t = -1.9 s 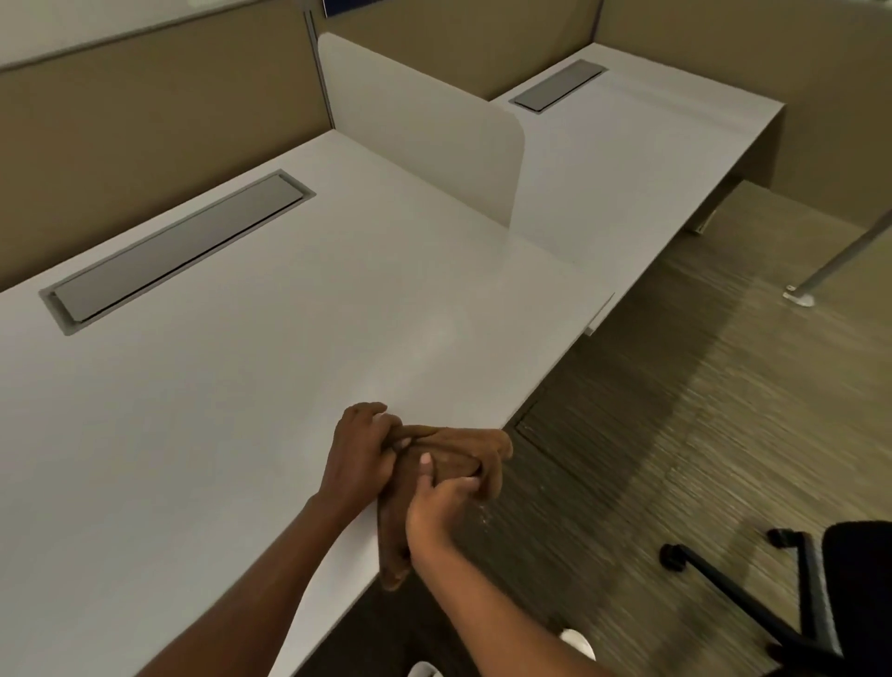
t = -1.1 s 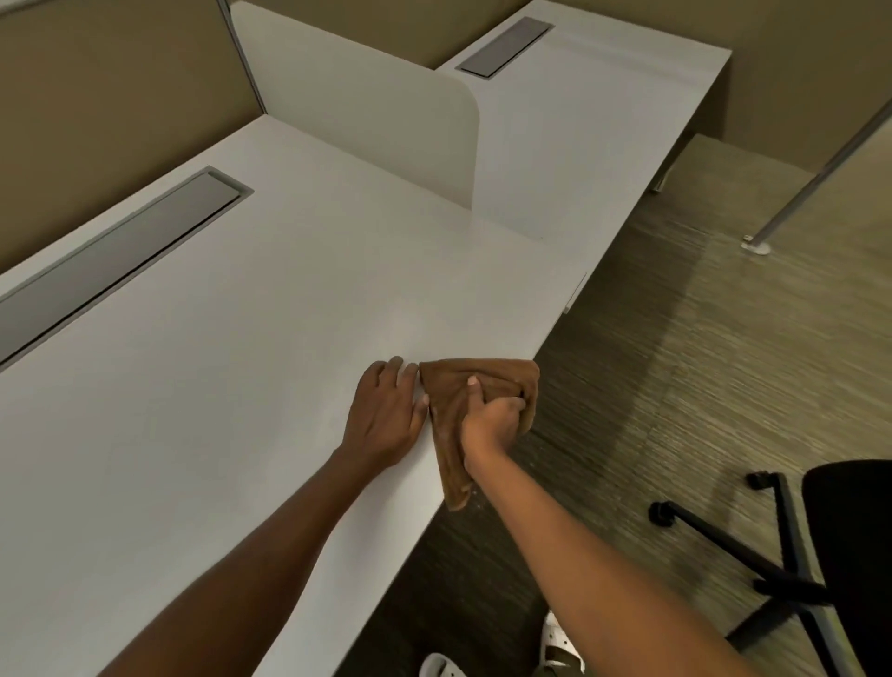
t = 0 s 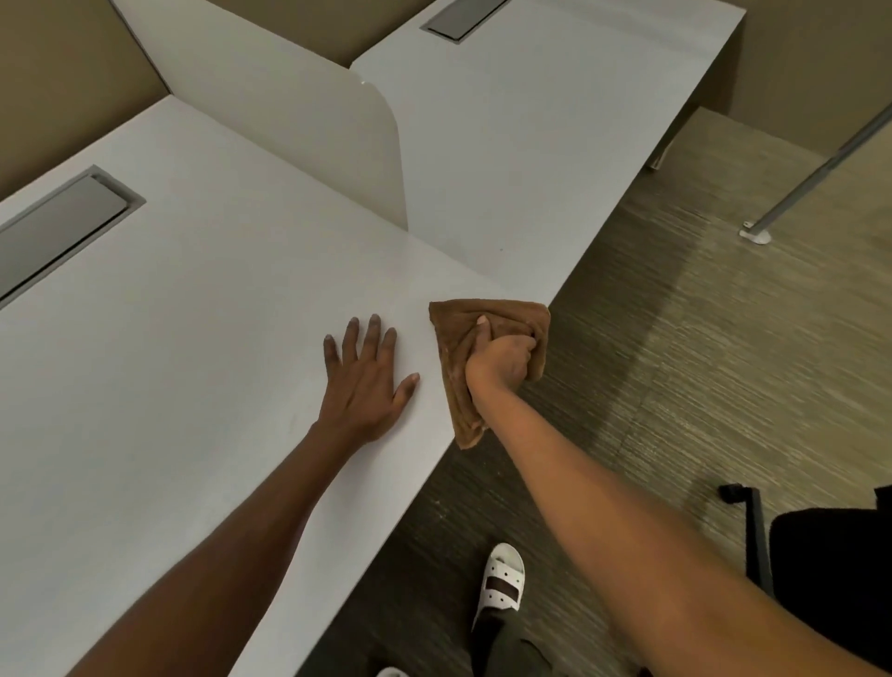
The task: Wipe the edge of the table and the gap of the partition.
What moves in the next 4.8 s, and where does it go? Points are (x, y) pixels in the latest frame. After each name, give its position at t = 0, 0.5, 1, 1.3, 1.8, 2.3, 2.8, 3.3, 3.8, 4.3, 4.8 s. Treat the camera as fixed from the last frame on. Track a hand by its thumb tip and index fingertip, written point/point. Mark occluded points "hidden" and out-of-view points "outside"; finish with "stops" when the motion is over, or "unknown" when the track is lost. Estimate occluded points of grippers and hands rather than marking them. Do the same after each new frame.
brown towel: (482, 349) (498, 325) (458, 387) (412, 464) (382, 512) (438, 425) (503, 330) (507, 322) stops
left hand: (414, 370)/(388, 329) (415, 367)/(390, 327) (403, 365)/(388, 330) (395, 362)/(385, 329) (399, 363)/(385, 331) (395, 365)/(383, 331) (398, 365)/(385, 331) (398, 368)/(384, 330) (397, 368)/(382, 329) (400, 368)/(384, 329) (411, 352)/(385, 334)
right hand: (483, 315)/(513, 339) (502, 296)/(532, 314) (460, 375)/(499, 378) (400, 450)/(427, 449) (377, 499)/(418, 484) (444, 396)/(466, 398) (512, 302)/(531, 315) (521, 293)/(533, 302) (533, 299)/(534, 302) (529, 298)/(540, 297) (536, 286)/(516, 306)

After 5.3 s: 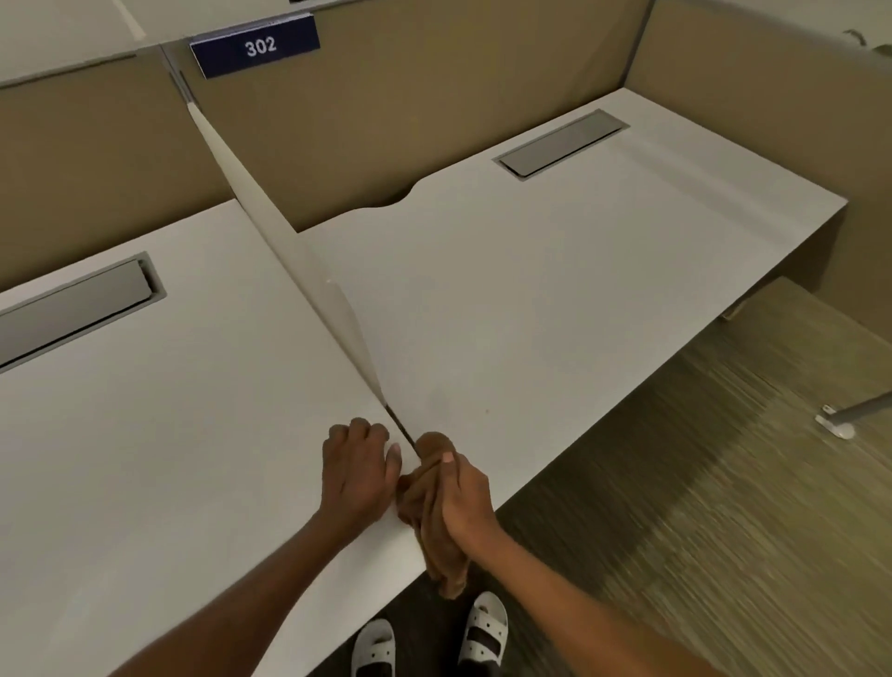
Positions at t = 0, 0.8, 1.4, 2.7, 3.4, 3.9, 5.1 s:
brown towel: (433, 508) (418, 448) (395, 443) (422, 488) (398, 456) (437, 528) (401, 469)
left hand: (392, 449)/(381, 449) (372, 434)/(345, 412) (360, 431)/(350, 408) (365, 434)/(351, 404) (354, 433)/(345, 407) stops
right hand: (450, 453)/(430, 472) (414, 387)/(396, 405) (385, 407)/(377, 416) (406, 440)/(402, 453) (388, 415)/(383, 426) (437, 484)/(428, 502) (400, 428)/(395, 440)

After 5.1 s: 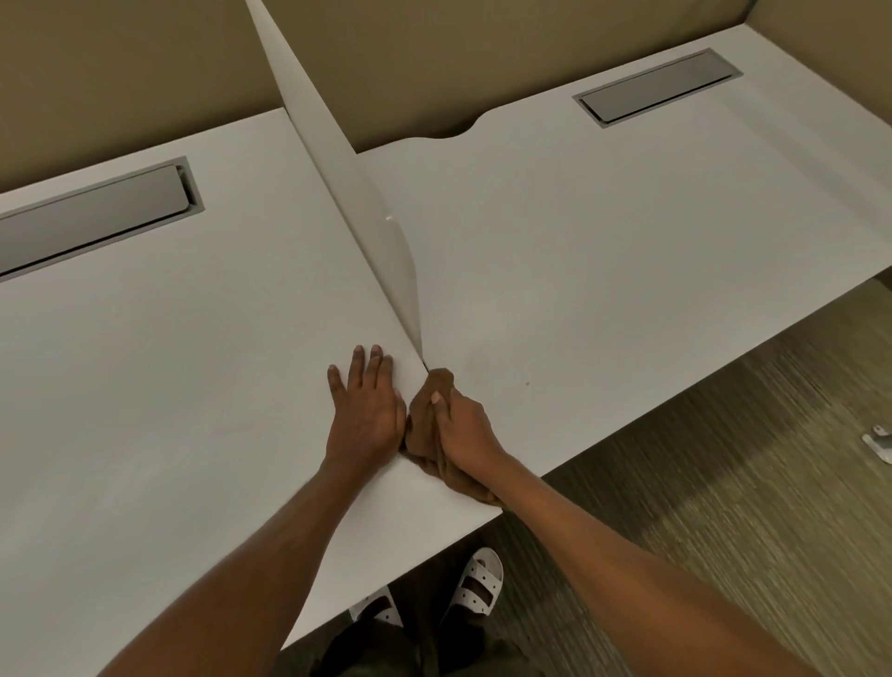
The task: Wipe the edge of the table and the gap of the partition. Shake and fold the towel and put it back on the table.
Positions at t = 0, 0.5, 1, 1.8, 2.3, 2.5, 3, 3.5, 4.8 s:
brown towel: (435, 436) (474, 522) (504, 553) (476, 616) outside outside outside outside outside
left hand: (390, 391)/(384, 359) (391, 392)/(386, 360) (392, 394)/(383, 360) (459, 613)/(451, 566) outside outside outside outside outside
right hand: (440, 393)/(431, 403) (484, 484)/(473, 501) (512, 499)/(504, 527) (491, 507)/(471, 527) (314, 670)/(285, 676) outside (262, 653)/(264, 636) outside (211, 419)/(201, 468)

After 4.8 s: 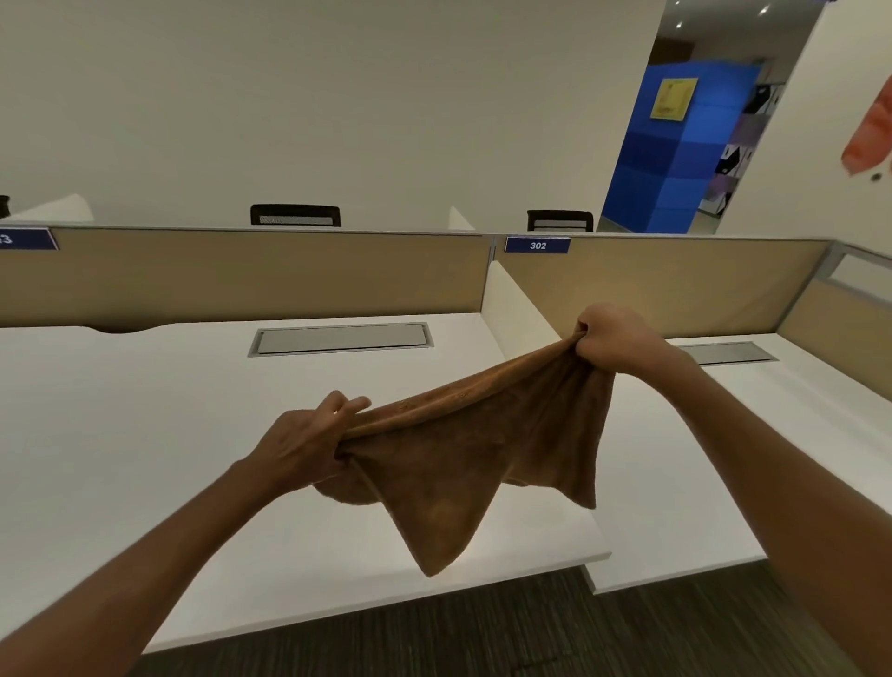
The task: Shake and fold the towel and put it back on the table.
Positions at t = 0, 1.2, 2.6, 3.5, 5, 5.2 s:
brown towel: (471, 440) (446, 395) (473, 342) (457, 318) (458, 285) (461, 304)
left hand: (348, 460)/(367, 403) (311, 345)/(326, 349) (448, 282)/(464, 287) (440, 324)/(436, 313) (429, 261)/(435, 253) (428, 299)/(435, 292)
right hand: (583, 342)/(580, 351) (583, 327)/(565, 332) (460, 279)/(461, 291) (460, 260)/(460, 253) (497, 265)/(492, 262) (504, 308)/(497, 303)

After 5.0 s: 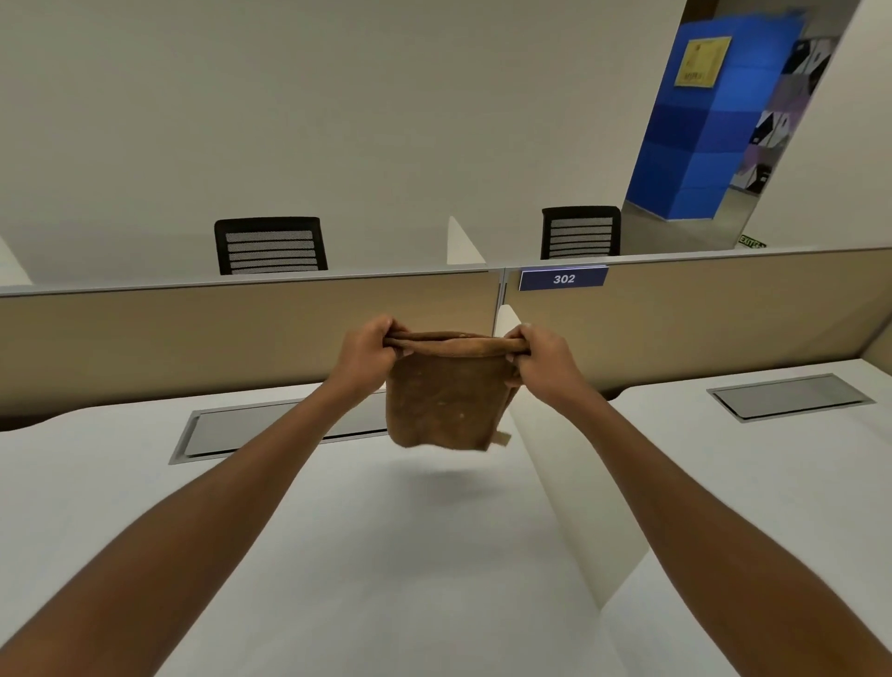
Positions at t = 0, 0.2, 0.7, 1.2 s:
brown towel: (450, 391) (456, 415) (465, 497) (458, 491)
left hand: (403, 351)/(411, 342) (404, 409)/(414, 401) (429, 512)/(430, 506) (412, 461)/(407, 451)
right hand: (510, 353)/(503, 350) (524, 416)/(512, 410) (533, 508)/(524, 508) (493, 448)/(492, 436)

